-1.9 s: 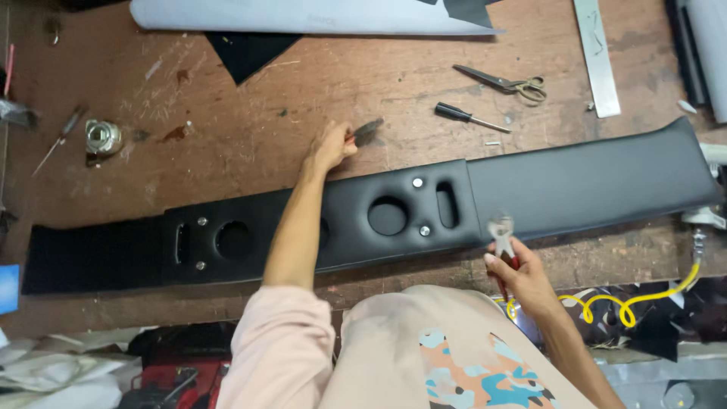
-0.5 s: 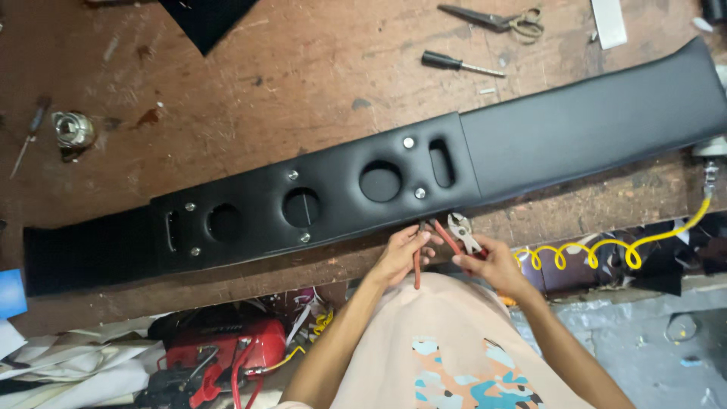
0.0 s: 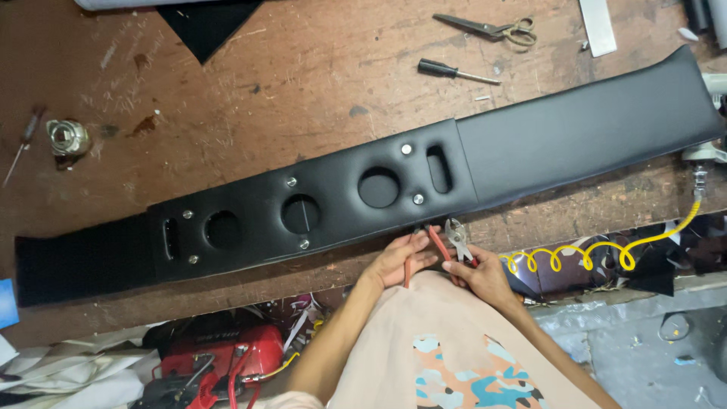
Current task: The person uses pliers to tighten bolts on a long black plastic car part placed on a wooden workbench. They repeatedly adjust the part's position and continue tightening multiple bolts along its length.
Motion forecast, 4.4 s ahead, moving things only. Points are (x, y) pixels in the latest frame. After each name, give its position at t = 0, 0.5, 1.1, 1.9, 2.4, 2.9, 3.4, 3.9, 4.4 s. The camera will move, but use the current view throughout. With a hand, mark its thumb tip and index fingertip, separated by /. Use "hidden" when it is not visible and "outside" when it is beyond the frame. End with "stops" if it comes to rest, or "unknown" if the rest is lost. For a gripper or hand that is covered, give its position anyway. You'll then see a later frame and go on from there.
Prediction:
red-handled silver slip-joint pliers: (461, 249) (490, 246) (435, 228) (432, 227) (429, 223) (445, 220) (441, 221) (437, 223) (433, 221)
orange-handled dark long-nose pliers: (423, 242) (424, 246) (426, 256) (423, 258) (422, 255) (422, 249) (419, 249) stops
left hand: (423, 241)/(437, 233) (432, 235)/(442, 241) (435, 244)/(438, 243) (431, 241)/(436, 246) (434, 244)/(432, 250) (437, 239)/(445, 239) stops
right hand: (445, 265)/(449, 263) (485, 259)/(478, 265) (443, 228)/(429, 244) (430, 232)/(420, 249) (424, 233)/(429, 249) (444, 230)/(436, 242) (450, 229)/(438, 236) (445, 226)/(442, 244) (435, 224)/(436, 242)

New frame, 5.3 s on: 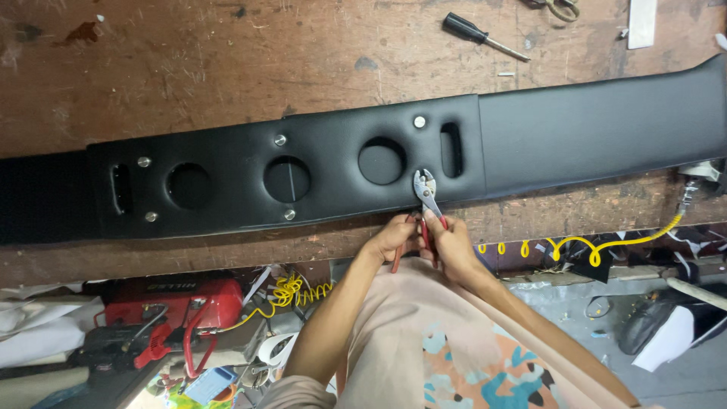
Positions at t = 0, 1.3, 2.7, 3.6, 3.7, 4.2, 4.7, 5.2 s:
left hand: (425, 223)/(432, 226) (431, 218)/(442, 222) (429, 221)/(437, 217) (431, 217)/(440, 214) (432, 218)/(440, 217) (433, 219)/(439, 220) (432, 220)/(437, 223) (424, 217)/(428, 219)
right hand: (429, 212)/(426, 230) (443, 235)/(462, 201) (452, 209)/(429, 219) (451, 203)/(431, 226) (451, 205)/(431, 225) (451, 202)/(434, 220) (444, 203)/(437, 223) (438, 205)/(427, 222)

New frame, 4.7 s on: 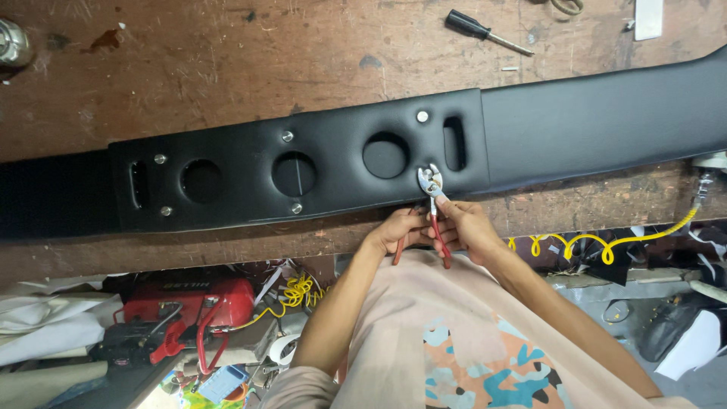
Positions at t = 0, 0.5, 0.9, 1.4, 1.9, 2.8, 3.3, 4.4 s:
red-handled silver slip-joint pliers: (435, 200) (430, 199) (437, 198) (426, 197) (432, 200) (433, 195) (452, 197) (437, 199)

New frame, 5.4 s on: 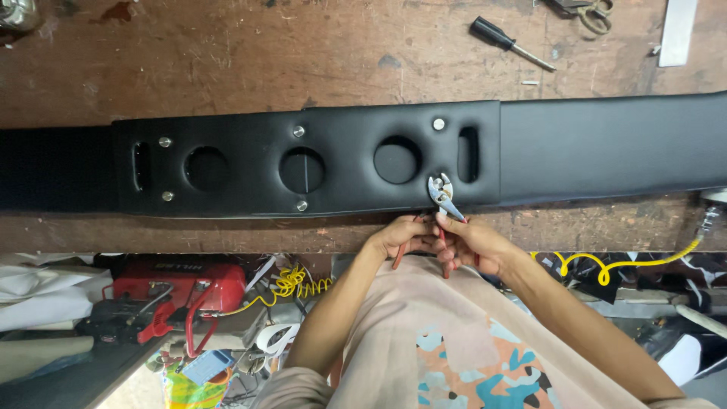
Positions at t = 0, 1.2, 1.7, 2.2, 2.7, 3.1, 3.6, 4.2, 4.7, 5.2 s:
red-handled silver slip-joint pliers: (445, 209) (434, 207) (473, 209) (525, 214) (525, 211) (592, 213) (589, 231) (610, 212) hidden hidden
orange-handled dark long-nose pliers: (417, 229) (413, 234) (418, 229) (388, 248) (511, 240) (562, 226) (564, 239) (587, 221) hidden hidden
left hand: (435, 225)/(440, 227) (431, 232)/(435, 232) (438, 234)/(445, 231) (403, 263)/(395, 267) (491, 272)/(482, 256) (446, 179)/(438, 169) (434, 189)/(444, 182) (403, 173)/(396, 153) (313, 139)/(314, 145) (298, 148)/(265, 125)
right hand: (438, 214)/(438, 234) (417, 223)/(423, 231) (466, 216)/(448, 227) (502, 225)/(495, 235) (495, 219)/(487, 217) (543, 218)/(544, 219) (560, 228)/(555, 236) (593, 201)/(605, 215) (613, 175)/(611, 183) (601, 165)/(589, 172)

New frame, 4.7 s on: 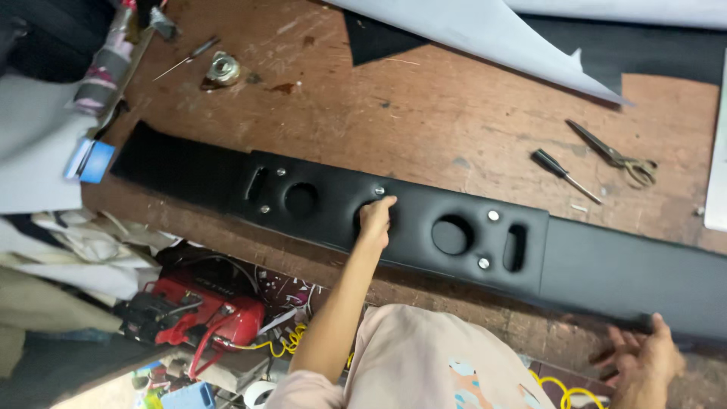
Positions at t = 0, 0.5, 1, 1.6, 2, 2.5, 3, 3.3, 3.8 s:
long black padded car panel with holes: (403, 225) (403, 225) (403, 225) (403, 225) (403, 225) (403, 225) (403, 225) (410, 227) (443, 226)
left hand: (395, 197)/(391, 204) (386, 197)/(370, 173) (380, 226)/(385, 214) (293, 178)/(266, 159) (327, 170)/(295, 162) (401, 209)/(393, 194) (302, 172)/(276, 166) (375, 224)/(361, 211) (444, 241)/(441, 239)
right hand: (659, 316)/(657, 327) (646, 302)/(634, 309) (644, 293)/(631, 298) (581, 262)/(584, 265) (481, 210)/(493, 190) (419, 263)/(423, 229) (487, 229)/(500, 207) (428, 210)/(443, 186) (468, 215)/(486, 190)

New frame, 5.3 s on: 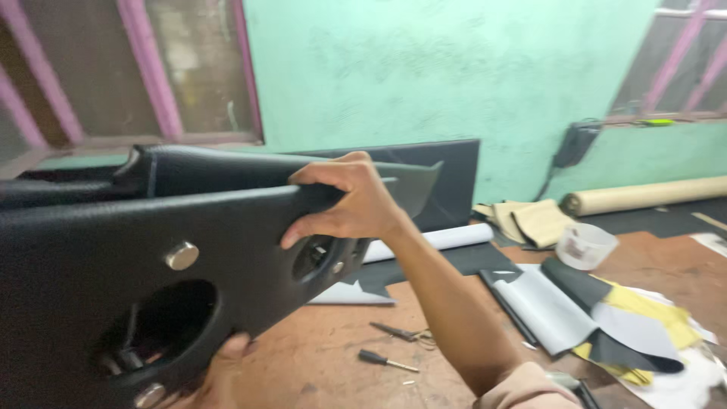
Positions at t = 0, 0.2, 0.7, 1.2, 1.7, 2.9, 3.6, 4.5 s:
long black padded car panel with holes: (216, 273) (203, 274) (89, 141) (217, 144) (335, 167) (348, 346) (328, 401) outside
left hand: (278, 304)/(251, 286) (254, 291)/(221, 270) (234, 258)/(221, 260) (257, 275)/(232, 262) (307, 215)/(275, 178) (326, 306)/(316, 304) (293, 373)/(281, 381) (280, 386)/(267, 394)
right hand: (287, 243)/(295, 191) (282, 246)/(292, 194) (307, 166)/(318, 131) (329, 203)/(337, 185) (388, 200)/(400, 180) (311, 404)/(314, 393) outside outside

